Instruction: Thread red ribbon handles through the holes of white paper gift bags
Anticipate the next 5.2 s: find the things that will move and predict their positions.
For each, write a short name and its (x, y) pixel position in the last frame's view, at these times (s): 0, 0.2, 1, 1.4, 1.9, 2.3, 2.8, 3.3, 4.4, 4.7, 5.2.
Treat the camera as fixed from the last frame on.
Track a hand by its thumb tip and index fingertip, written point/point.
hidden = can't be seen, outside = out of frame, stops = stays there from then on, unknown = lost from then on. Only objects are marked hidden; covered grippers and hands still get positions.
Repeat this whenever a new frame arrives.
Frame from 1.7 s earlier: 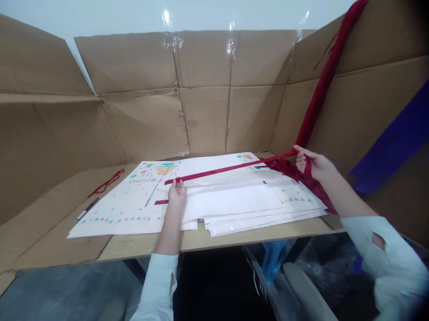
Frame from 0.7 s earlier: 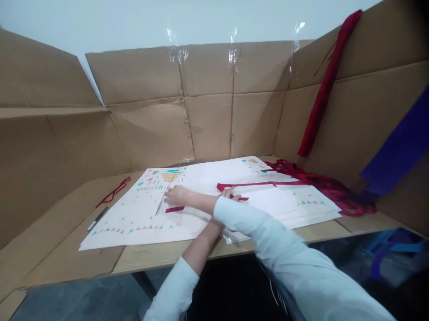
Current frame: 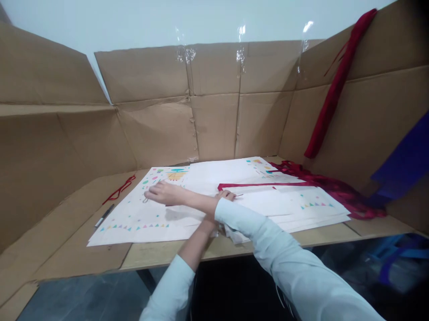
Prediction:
red ribbon strip: (267, 185) (270, 186) (276, 183) (274, 184) (277, 183) stops
thin metal threading rod: (158, 185) (191, 166) (276, 178) (277, 180) (276, 182) (271, 174) (270, 176) (290, 178) (291, 187) (292, 210) (295, 213)
white paper gift bag: (235, 202) (218, 194) (227, 202) stops
left hand: (235, 200)/(236, 198) (219, 193)/(219, 195) (225, 178)/(225, 178) (226, 180)/(225, 179) (230, 185)/(217, 172) (229, 184)/(227, 181) (227, 182)/(225, 182) (225, 178)/(225, 177) (232, 184)/(230, 180) stops
right hand: (153, 194)/(148, 194) (186, 164)/(175, 164) (244, 177)/(231, 172) (239, 180)/(227, 176) (236, 183)/(228, 178) (233, 184)/(227, 181) (234, 184)/(228, 179) (241, 178)/(229, 176) (235, 178)/(231, 179) (234, 181)/(231, 175) (234, 184)/(235, 185)

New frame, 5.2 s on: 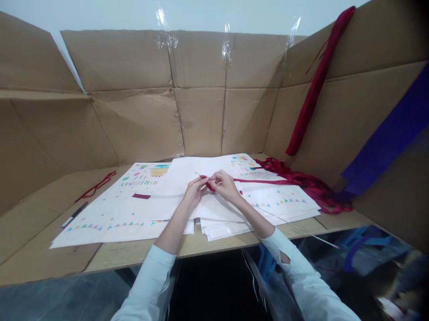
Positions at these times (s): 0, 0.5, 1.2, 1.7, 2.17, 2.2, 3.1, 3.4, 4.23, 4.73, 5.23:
red ribbon strip: (253, 181) (247, 180) (292, 209) (290, 222) (287, 224) (287, 224) (267, 228) (267, 228) (262, 201) (270, 203) (263, 196)
thin metal threading rod: (265, 210) (300, 192) (358, 166) (318, 178) (297, 181) (296, 180) (287, 185) (277, 183) (262, 188) (237, 191) (196, 199)
white paper gift bag: (196, 201) (196, 201) (192, 199) (191, 200) (191, 200) (190, 200) (190, 199) (187, 199) (184, 199) stops
left hand: (208, 179)/(207, 179) (225, 194)/(223, 180) (225, 200)/(226, 189) (224, 203)/(225, 191) (225, 203)/(224, 191) (225, 203)/(223, 191) (227, 199)/(227, 190) (225, 202)/(232, 193) (241, 211)/(236, 195) (240, 212)/(237, 194) (244, 216)/(239, 197)
right hand: (210, 182)/(211, 182) (234, 168)/(232, 169) (264, 165)/(263, 164) (252, 191)/(249, 190) (244, 193)/(241, 192) (243, 193)/(240, 192) (231, 190)/(229, 187) (239, 190)/(236, 189) (229, 190)/(229, 194) (269, 185)/(270, 185) (234, 196)/(234, 196)

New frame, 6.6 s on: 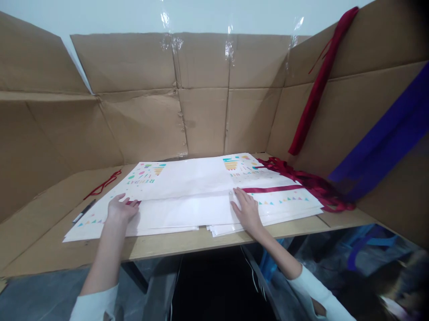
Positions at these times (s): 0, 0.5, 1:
red ribbon strip: (269, 189) (276, 188) (288, 191)
thin metal threading rod: (184, 197) (188, 194) (196, 191)
white paper gift bag: (188, 201) (191, 197) (205, 193)
left hand: (129, 196)/(130, 197) (135, 190)/(134, 191) (146, 186)/(146, 184)
right hand: (235, 201)/(234, 190) (235, 197)/(238, 187) (247, 194)/(255, 182)

